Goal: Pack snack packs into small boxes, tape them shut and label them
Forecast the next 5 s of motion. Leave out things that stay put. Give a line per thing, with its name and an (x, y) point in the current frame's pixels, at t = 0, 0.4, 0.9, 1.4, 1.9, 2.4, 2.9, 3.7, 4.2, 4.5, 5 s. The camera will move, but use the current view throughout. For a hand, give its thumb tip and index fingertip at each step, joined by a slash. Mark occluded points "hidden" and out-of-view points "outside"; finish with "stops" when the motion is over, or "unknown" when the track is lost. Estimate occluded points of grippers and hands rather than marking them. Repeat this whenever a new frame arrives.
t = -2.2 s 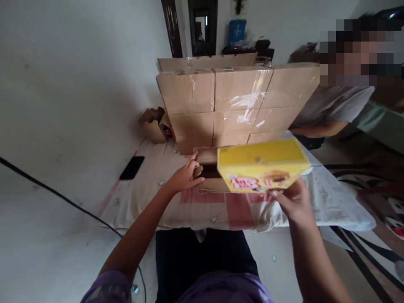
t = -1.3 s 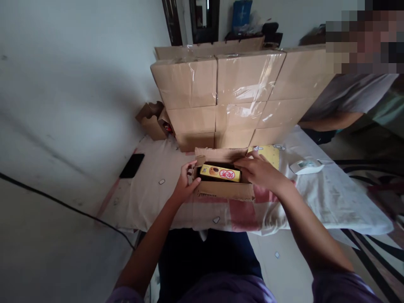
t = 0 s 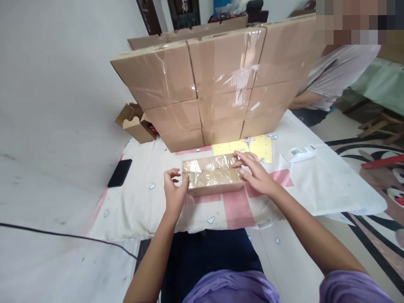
small brown cardboard box: (212, 175) (211, 171) (208, 164) (208, 163) (208, 161) (207, 164) stops
white tape dispenser: (300, 154) (300, 154) (299, 153) (295, 155) (290, 157) (267, 181) (259, 187) (261, 186) stops
left hand: (185, 175)/(179, 173) (208, 186)/(214, 169) (204, 176)/(209, 160) (204, 175)/(208, 159) (204, 173)/(207, 159) (253, 188)/(256, 188) (254, 191)/(253, 196) (259, 194)/(256, 198) (260, 191)/(256, 195) (258, 191)/(256, 195) (257, 189)/(258, 193)
right hand: (240, 169)/(236, 150) (271, 163)/(272, 155) (311, 149)/(312, 154) unknown

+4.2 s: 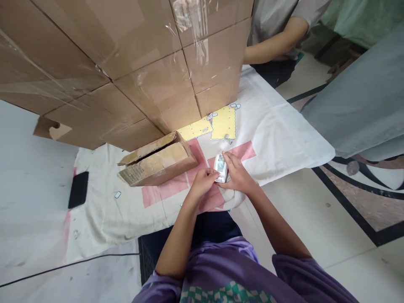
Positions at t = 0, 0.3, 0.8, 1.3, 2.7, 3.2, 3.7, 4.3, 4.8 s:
white tape dispenser: (221, 167) (220, 167) (221, 167) (221, 167) (229, 161) (257, 129) stops
left hand: (220, 174)/(218, 178) (218, 173)/(216, 178) (217, 172)/(218, 176) (222, 173)/(209, 170) (213, 186)/(205, 185) (202, 186)/(195, 181) (193, 191)/(187, 185) (153, 182)/(151, 179) (158, 172)/(153, 155)
right hand: (217, 182)/(221, 151) (217, 182)/(221, 152) (217, 180)/(221, 151) (216, 181)/(222, 150) (223, 175)/(232, 145) (246, 141)/(264, 115) (193, 194)/(193, 188) (174, 193)/(174, 199) (141, 163)/(147, 164)

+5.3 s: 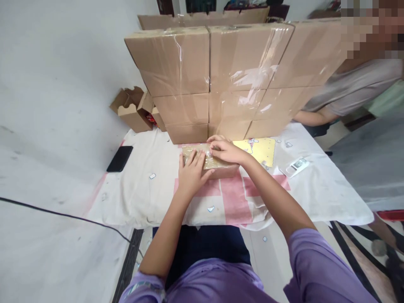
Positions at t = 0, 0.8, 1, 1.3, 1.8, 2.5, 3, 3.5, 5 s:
left hand: (213, 169)/(208, 152) (212, 169)/(213, 159) (212, 169)/(214, 160) (213, 169)/(216, 159) (212, 169)/(216, 158) (212, 168)/(219, 154) (212, 169)/(218, 154) (212, 169)/(217, 157) (201, 174)/(205, 164)
right hand: (210, 151)/(211, 154) (209, 151)/(211, 154) (210, 152)/(211, 151) (215, 150)/(219, 141) (309, 146)/(305, 144) (296, 146)/(294, 141) (277, 143)/(272, 144) (263, 145)/(262, 143) (236, 163)/(235, 168)

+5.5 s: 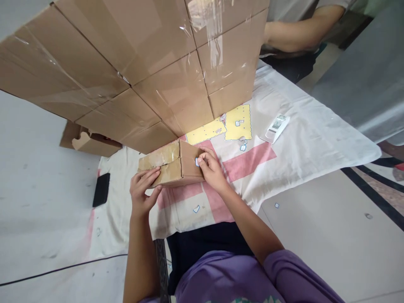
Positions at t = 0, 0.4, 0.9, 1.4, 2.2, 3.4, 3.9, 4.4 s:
small brown cardboard box: (170, 165) (177, 171) (180, 193) (178, 194) (178, 193) hidden (370, 92) (313, 58)
small white label: (198, 162) (200, 174) (198, 205) (197, 206) hidden hidden hidden hidden
left hand: (162, 183)/(160, 172) (162, 189)/(162, 177) (197, 216)/(162, 205) (199, 206)/(166, 202) (196, 206)/(165, 201) (320, 198)/(305, 160) (341, 134)/(327, 105) (321, 90)/(306, 69)
right hand: (199, 158)/(200, 163) (202, 170)/(204, 161) (199, 199)/(204, 184) (198, 200)/(203, 185) (198, 200)/(200, 184) (331, 192)/(357, 176) (336, 137)/(366, 125) (310, 139)/(335, 127)

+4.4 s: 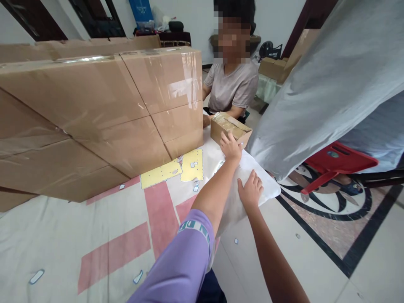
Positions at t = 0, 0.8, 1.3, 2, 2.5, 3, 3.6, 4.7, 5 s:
small brown cardboard box: (230, 130) (155, 154) hidden hidden hidden hidden hidden hidden hidden
small brown cardboard box: (14, 199) (14, 199) outside outside (137, 215) (125, 227) (134, 226) (148, 222) (147, 223)
red snack packet: hidden outside (23, 181) outside (121, 274) outside (94, 248) (143, 232) (143, 232)
left hand: (242, 146)/(231, 133) (29, 228)/(17, 226) (11, 186)/outside outside (87, 271)/(80, 224) (58, 279)/(56, 250) (49, 270)/(32, 283) (87, 279)/(94, 268) (87, 284)/(95, 272)
right hand: (241, 179)/(254, 171) (77, 209)/(80, 211) (12, 195)/(22, 177) outside (142, 259)/(136, 245) outside (100, 242)/(81, 236) (163, 223)/(165, 221) (158, 226)/(167, 221)

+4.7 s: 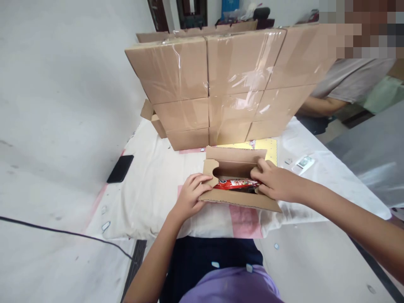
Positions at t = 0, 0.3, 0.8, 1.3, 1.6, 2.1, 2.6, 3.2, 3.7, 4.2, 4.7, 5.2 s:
white tape dispenser: (304, 165) (304, 165) (304, 165) (304, 165) (304, 165) (305, 164) (297, 168) (296, 171) (294, 172) (295, 171) (293, 172) (295, 170)
small brown cardboard box: (237, 179) (237, 180) (236, 181) (233, 183) (233, 186) (220, 167) (220, 162) (216, 163) stops
left hand: (207, 194)/(214, 190) (209, 197)/(214, 193) (207, 192)/(209, 192) (203, 186)/(202, 164) (220, 190)/(221, 185) (222, 178)/(214, 164) (225, 174)/(224, 165) (294, 172)/(291, 172) (294, 174)/(292, 173) (287, 171)/(287, 168) (284, 178)/(280, 175) (279, 179)/(274, 178)
right hand: (259, 184)/(257, 184) (257, 184)/(259, 184) (261, 183)/(260, 184) (277, 170)/(274, 147) (284, 187)/(266, 176) (297, 163)/(311, 160) (322, 158)/(304, 158) (321, 158)/(295, 164) (321, 158)/(294, 164) (323, 156)/(294, 163) (318, 155)/(294, 163) (329, 157)/(305, 158)

